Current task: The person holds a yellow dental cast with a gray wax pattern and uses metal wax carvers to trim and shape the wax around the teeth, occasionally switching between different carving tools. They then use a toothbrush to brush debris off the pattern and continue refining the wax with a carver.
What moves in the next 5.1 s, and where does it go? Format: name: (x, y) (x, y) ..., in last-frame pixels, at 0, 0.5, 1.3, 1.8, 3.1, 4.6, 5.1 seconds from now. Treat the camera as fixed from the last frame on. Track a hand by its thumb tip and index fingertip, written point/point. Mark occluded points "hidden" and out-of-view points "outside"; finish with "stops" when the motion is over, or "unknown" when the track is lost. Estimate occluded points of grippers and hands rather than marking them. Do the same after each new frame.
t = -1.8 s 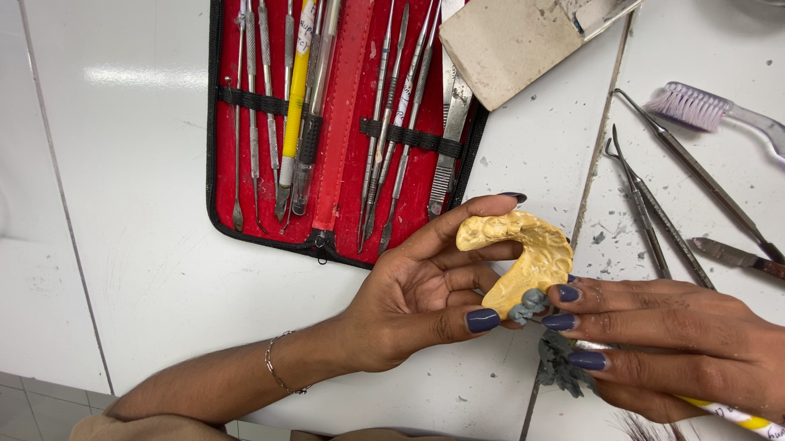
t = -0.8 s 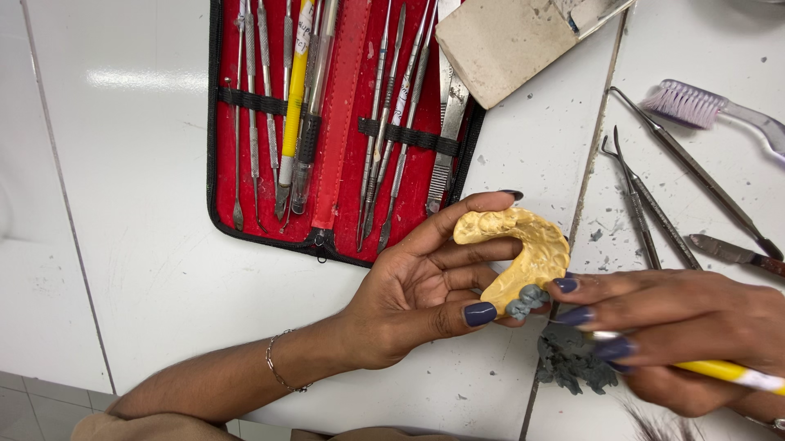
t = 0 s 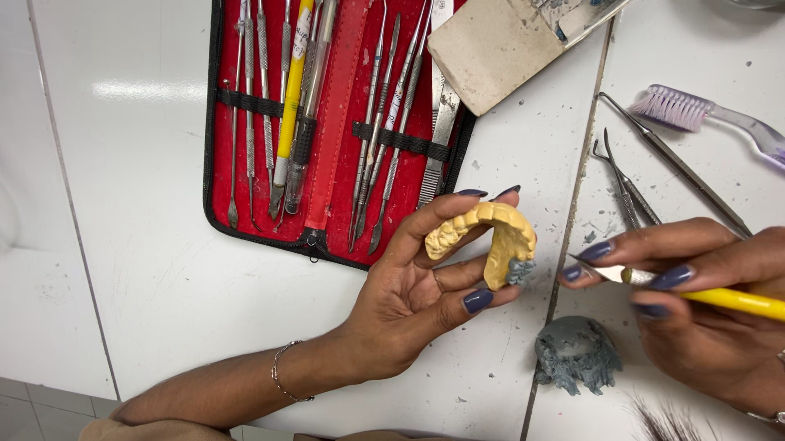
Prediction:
yellow dental cast with gray wax pattern: (500, 236) (485, 245) (475, 264) (474, 262) (480, 238) (510, 289) (512, 291)
yellow-handled craft knife: (699, 293) (670, 347) (593, 356) hidden (684, 325) (690, 382) (691, 389)
left hand: (477, 300)/(472, 197) (482, 308)/(472, 202) (493, 316)/(475, 245) (492, 319)/(473, 245) (468, 276)/(483, 207) (490, 308)/(525, 242) (492, 314)/(525, 245)
right hand: (667, 299)/(689, 273) (588, 344)/(608, 325) (576, 383)/(577, 372) (559, 369)/(548, 354) (603, 299)/(624, 279) (614, 373)/(588, 327) (613, 367)/(579, 326)

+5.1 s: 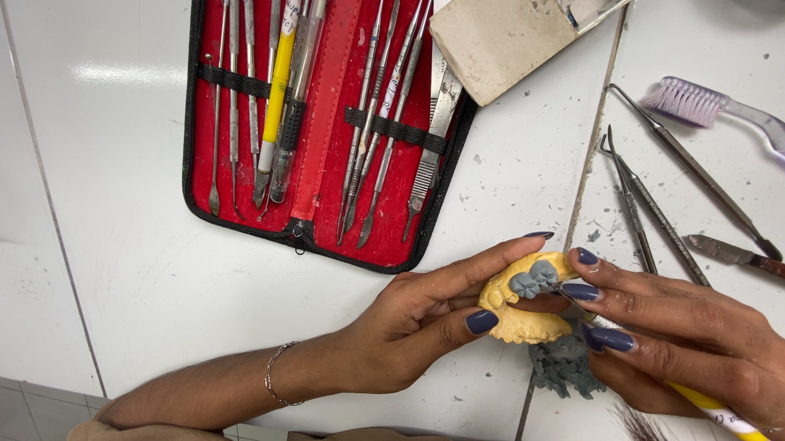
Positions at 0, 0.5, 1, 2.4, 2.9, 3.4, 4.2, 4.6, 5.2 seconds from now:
yellow dental cast with gray wax pattern: (510, 294) (509, 295) (508, 294) (475, 301) (478, 300) (501, 273) (503, 274) (503, 278) (503, 284)
yellow-handled craft knife: (687, 391) (684, 378) (683, 376) (677, 406) (671, 399) (673, 375) (665, 357) (660, 359) (661, 365)
left hand: (490, 318)/(524, 246) (487, 313)/(528, 248) (487, 312)/(530, 244) (423, 259)/(503, 300) (431, 263)/(506, 297) (460, 273)/(524, 239) (471, 286)/(522, 238) (475, 293)/(521, 243) (479, 305)/(521, 248)
right hand: (609, 366)/(576, 325) (609, 361)/(588, 319) (621, 356)/(592, 306) (619, 422)/(596, 372) (606, 406)/(581, 373) (609, 360)/(614, 334) (610, 349)/(623, 314) (605, 346)/(595, 321) (597, 348)/(590, 322)

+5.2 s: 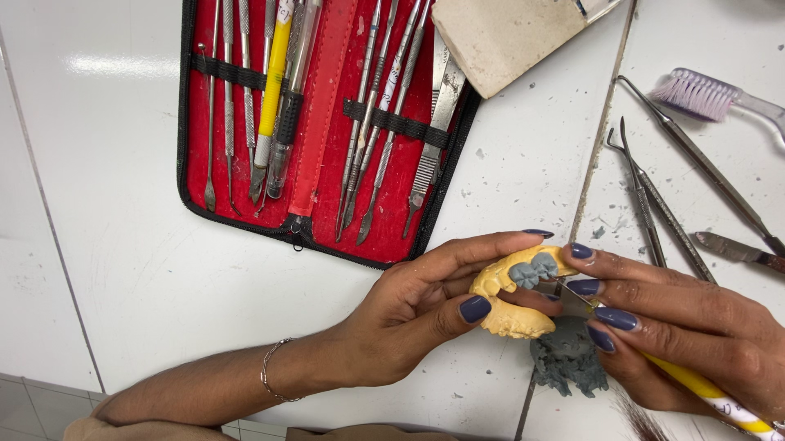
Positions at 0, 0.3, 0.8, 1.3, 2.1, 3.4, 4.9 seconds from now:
yellow dental cast with gray wax pattern: (505, 282) (506, 288) (511, 287) (499, 293) (481, 289) (488, 285) (477, 277)
yellow-handled craft knife: (665, 365) (669, 369) (694, 368) (748, 341) (535, 242) stops
double-ended metal wax carver: (648, 220) (648, 220) (648, 220) (648, 220) (648, 220) (648, 220) outside
left hand: (480, 303)/(524, 245) (482, 306)/(528, 248) (476, 301)/(526, 252) (444, 278)/(526, 270) (443, 249)/(512, 281) (436, 252)/(514, 262) (438, 249)/(506, 256)
right hand: (599, 347)/(593, 321) (605, 356)/(590, 327) (651, 362)/(650, 330) (694, 360)/(663, 312) (635, 224)/(695, 224) (594, 286)/(644, 262) outside

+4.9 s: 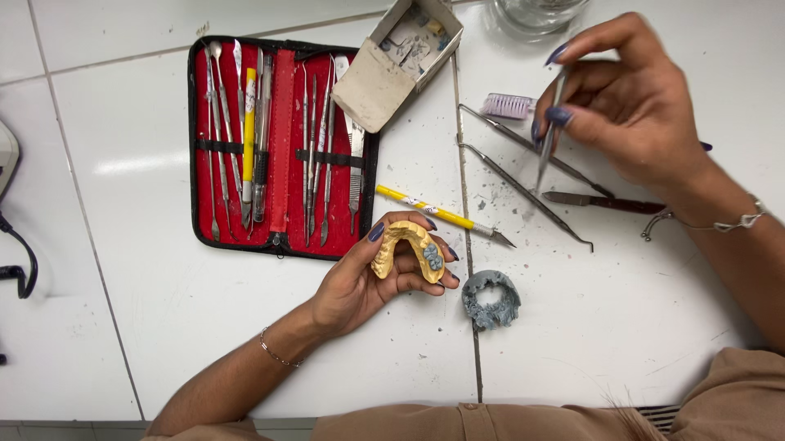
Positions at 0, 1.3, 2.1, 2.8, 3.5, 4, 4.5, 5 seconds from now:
yellow dental cast with gray wax pattern: (410, 243) (446, 197) (436, 198) (437, 186) (425, 193) (435, 217) stops
double-ended metal wax carver: (552, 123) (667, 23) (675, 30) (677, 27) (622, 148) (630, 251) (646, 275) (647, 272)
left hand: (377, 226)/(429, 226) (413, 191)/(470, 167) (400, 179)/(471, 168) (397, 163)/(471, 163) (383, 185)/(455, 173) (394, 213)/(456, 198) stops
right hand: (572, 109)/(570, 78) (638, 5)/outside (641, 15)/outside (643, 23)/outside (618, 147)/(604, 133) (591, 258)/(545, 249) (619, 283)/(561, 256) (617, 271)/(578, 262)

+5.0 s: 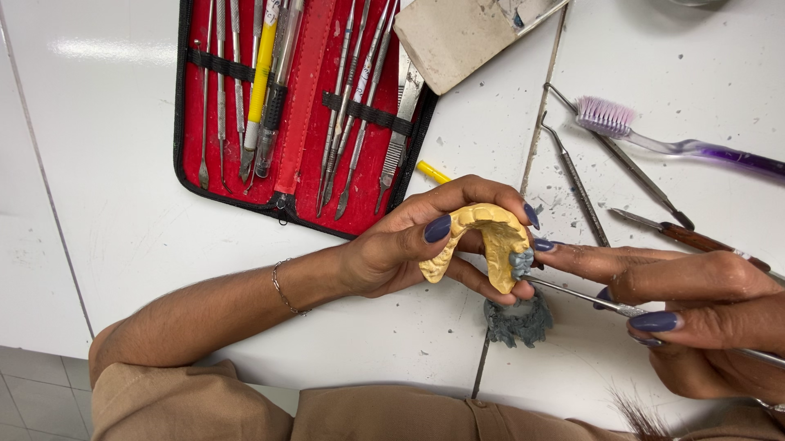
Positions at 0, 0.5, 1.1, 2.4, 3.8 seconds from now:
yellow dental cast with gray wax pattern: (485, 234) (485, 235) (484, 230) (467, 249) (476, 239)
double-ended metal wax carver: (681, 326) (680, 326) hidden (735, 183) hidden
left hand: (443, 231)/(508, 210) (442, 230)/(508, 209) (442, 215)/(511, 211) (430, 229)/(496, 237) (440, 224)/(504, 218)
right hand: (646, 314)/(602, 291) (640, 323)/(588, 288) outside (683, 189)/(729, 171) outside

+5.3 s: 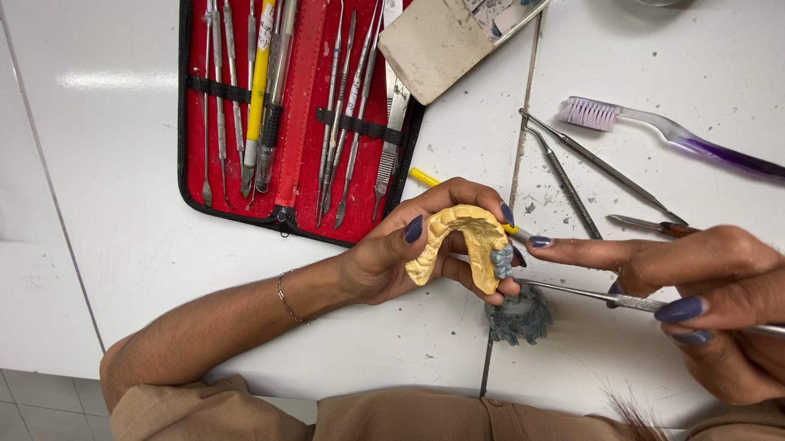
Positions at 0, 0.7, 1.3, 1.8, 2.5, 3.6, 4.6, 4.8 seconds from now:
yellow dental cast with gray wax pattern: (467, 234) (452, 227) (460, 229) (466, 231) stops
double-ended metal wax carver: (687, 314) (683, 154) (680, 206) (677, 260) (666, 303) (658, 311) (654, 321) (653, 320)
left hand: (418, 229)/(489, 214) (397, 216)/(474, 209) (411, 213)/(481, 210) (421, 218)/(487, 209) (431, 218)/(494, 204) stops
right hand: (665, 319)/(670, 301) (613, 172)/(625, 166) outside (733, 240)/(669, 228) (624, 295)/(622, 284) (623, 301)/(630, 294) (613, 312)/(617, 309) (611, 312)/(612, 307)

